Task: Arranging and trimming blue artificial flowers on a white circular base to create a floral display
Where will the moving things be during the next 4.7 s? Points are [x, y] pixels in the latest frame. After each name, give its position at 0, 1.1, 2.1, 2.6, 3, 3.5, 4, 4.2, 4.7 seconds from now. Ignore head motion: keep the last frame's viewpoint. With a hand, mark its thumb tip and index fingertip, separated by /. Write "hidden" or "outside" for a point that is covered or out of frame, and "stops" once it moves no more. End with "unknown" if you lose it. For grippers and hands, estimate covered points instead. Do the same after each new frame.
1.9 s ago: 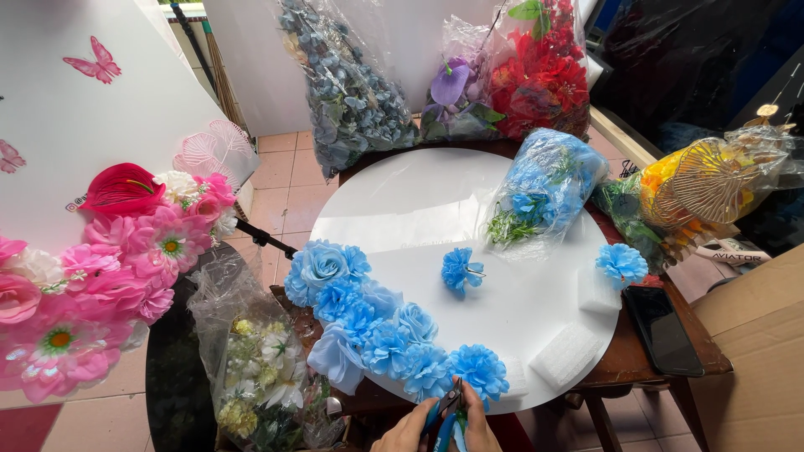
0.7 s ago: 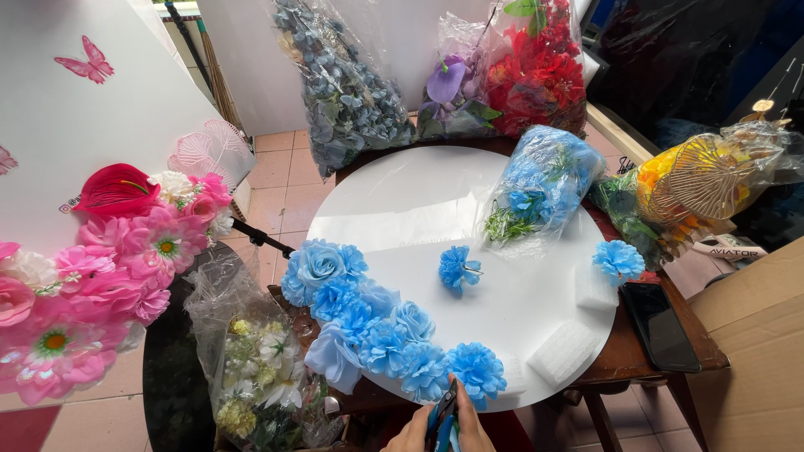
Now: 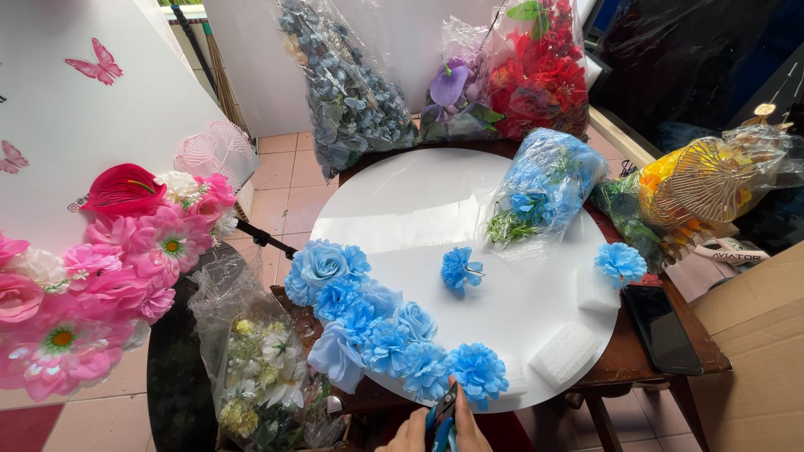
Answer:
teal-handled cutting pliers: [442, 414] [442, 415] [444, 415] [445, 415] [425, 425] [427, 437] [436, 426] [442, 416] [440, 412]
blue artificial flower with wire stem: [452, 438] [452, 439] [454, 438] [455, 439] [466, 433] [506, 444] [505, 431] [488, 425] [471, 428]
left hand: [451, 423]/[434, 416] [449, 432]/[435, 430] [452, 436]/[436, 432] [449, 437]/[439, 438] outside/[435, 430] [425, 446]/[450, 449] outside/[446, 414] [432, 445]/[436, 402] [449, 421]/[433, 410]
right hand: [440, 414]/[452, 376] [435, 417]/[449, 377] [443, 416]/[453, 377] [439, 420]/[452, 379] [462, 438]/[448, 380] [486, 427]/[458, 403] [496, 444]/[458, 385] [476, 435]/[456, 372] [454, 433]/[454, 376]

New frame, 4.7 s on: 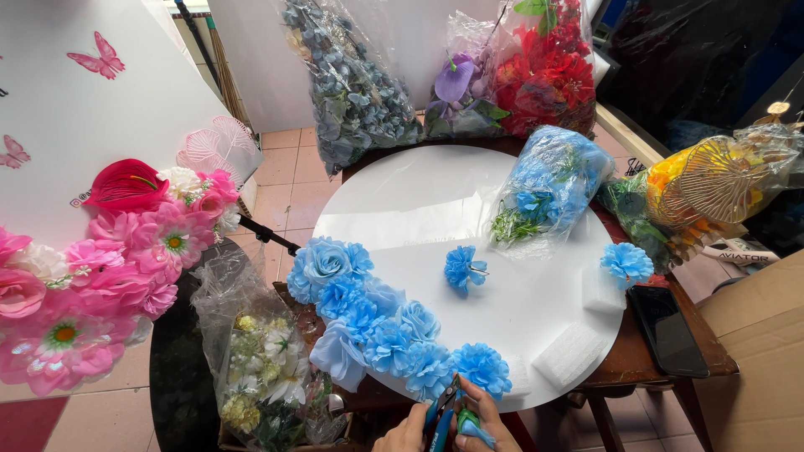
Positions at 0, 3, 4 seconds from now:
teal-handled cutting pliers: [442, 412] [449, 420] [431, 399]
blue artificial flower with wire stem: [474, 428] [511, 419] [513, 414]
left hand: [451, 421]/[435, 409] [468, 436]/[456, 376] [444, 433]/[438, 355]
right hand: [457, 433]/[457, 375] [500, 417]/[482, 376] [509, 418]/[480, 376]

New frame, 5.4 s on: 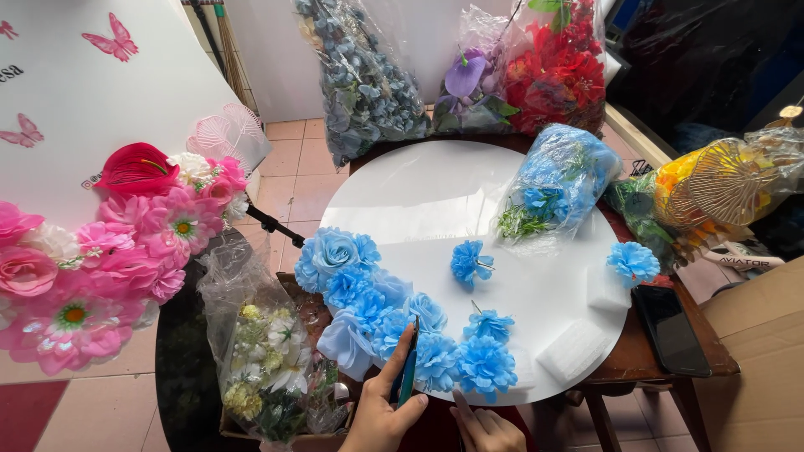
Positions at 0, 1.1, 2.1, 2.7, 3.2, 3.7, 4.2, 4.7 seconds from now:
teal-handled cutting pliers: [408, 367] [448, 415] hidden hidden [442, 371] [441, 386] [437, 395] [442, 382]
blue artificial flower with wire stem: [487, 328] [487, 328] [487, 328] [484, 323] [517, 335] [472, 398] [461, 401] [456, 397]
left hand: [421, 394]/[410, 322] [451, 436]/[466, 376] unknown
right hand: [453, 411]/[457, 389] [486, 396]/[488, 398] [533, 218]/[527, 210] [466, 316]/[470, 297] [508, 335]/[509, 312] [479, 423]/[473, 360] [457, 410]/[461, 362] [459, 406]/[460, 363]

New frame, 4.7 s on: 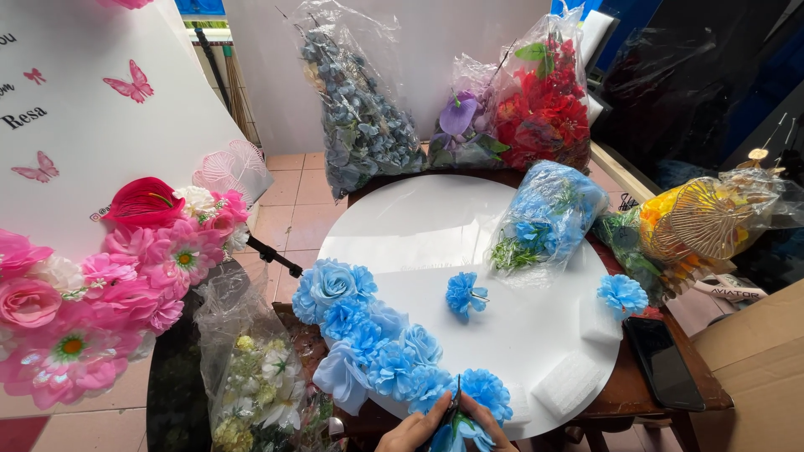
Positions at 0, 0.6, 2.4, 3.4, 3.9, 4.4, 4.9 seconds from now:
teal-handled cutting pliers: [447, 417] [438, 424] [439, 441] hidden hidden hidden [445, 445]
blue artificial flower with wire stem: [461, 433] [455, 446] [466, 430] [451, 420] [462, 439] outside outside
left hand: [446, 439]/[447, 387] [448, 443]/[442, 383] [442, 451]/[445, 419] outside/[454, 430] unknown
right hand: [463, 442]/[463, 397] [446, 427]/[430, 409] outside/[466, 430] outside/[485, 417] [462, 449]/[450, 444] outside/[459, 432] [454, 440]/[452, 416]

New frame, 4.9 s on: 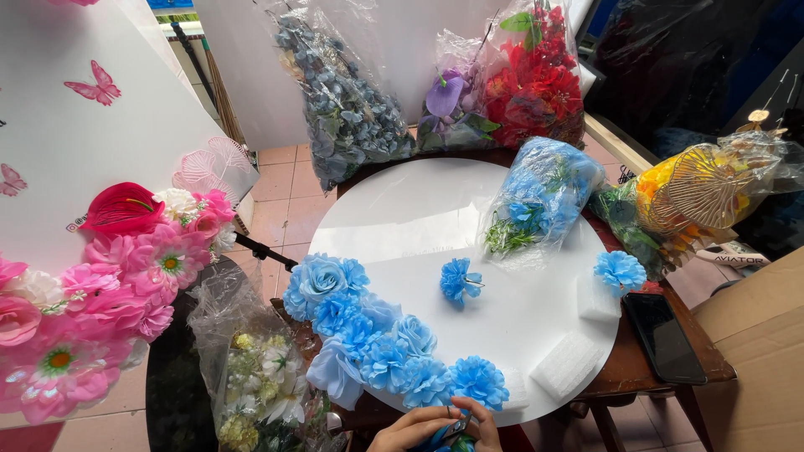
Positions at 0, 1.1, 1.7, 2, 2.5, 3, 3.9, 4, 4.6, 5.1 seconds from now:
teal-handled cutting pliers: [441, 434] [450, 425] [457, 435] [460, 433] [454, 433] [458, 428] stops
blue artificial flower with wire stem: [461, 441] [479, 440] [480, 440] [479, 441] [481, 438] [479, 439] [473, 438] [473, 438] [471, 440] [479, 436]
left hand: [441, 440]/[462, 421] [459, 442]/[452, 391] [462, 451]/[464, 405] [465, 450]/[469, 410] outside/[470, 415] [466, 450]/[465, 403] [462, 403]/[443, 437] [461, 404]/[443, 437] [459, 438]/[455, 402] [458, 450]/[460, 399]
right hand: [455, 425]/[452, 402] [457, 436]/[486, 416] [463, 423]/[486, 416] [460, 441]/[485, 412] [467, 438]/[481, 405] [474, 438]/[485, 406] [455, 400]/[477, 411] [453, 404]/[475, 417] [455, 400]/[471, 416] [467, 436]/[487, 398]

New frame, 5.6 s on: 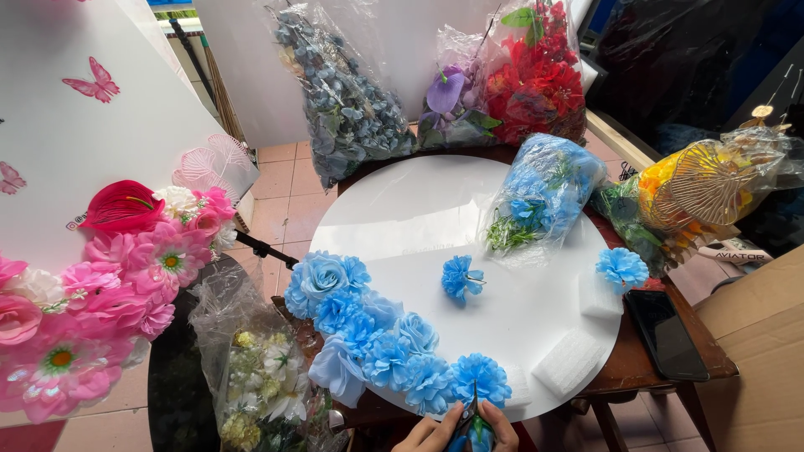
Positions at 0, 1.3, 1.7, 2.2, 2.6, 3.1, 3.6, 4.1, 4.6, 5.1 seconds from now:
teal-handled cutting pliers: [461, 427] [458, 426] [460, 426] [461, 428] [461, 427] [456, 428] [462, 440] [453, 430] [452, 423] [425, 416]
left hand: [457, 443]/[466, 405] [451, 444]/[463, 403] [452, 441]/[458, 401] [452, 441]/[461, 401] [453, 444]/[461, 403] [449, 436]/[455, 396] [460, 446]/[470, 408] [445, 440]/[459, 397] [451, 430]/[452, 394] [414, 436]/[428, 375]
right hand: [454, 421]/[484, 406] [465, 423]/[487, 410] [451, 421]/[488, 407] [467, 425]/[492, 409] [455, 420]/[489, 409] [454, 413]/[484, 399] [498, 430]/[475, 422] [483, 441]/[481, 412] [474, 433]/[476, 416] [481, 425]/[482, 403]

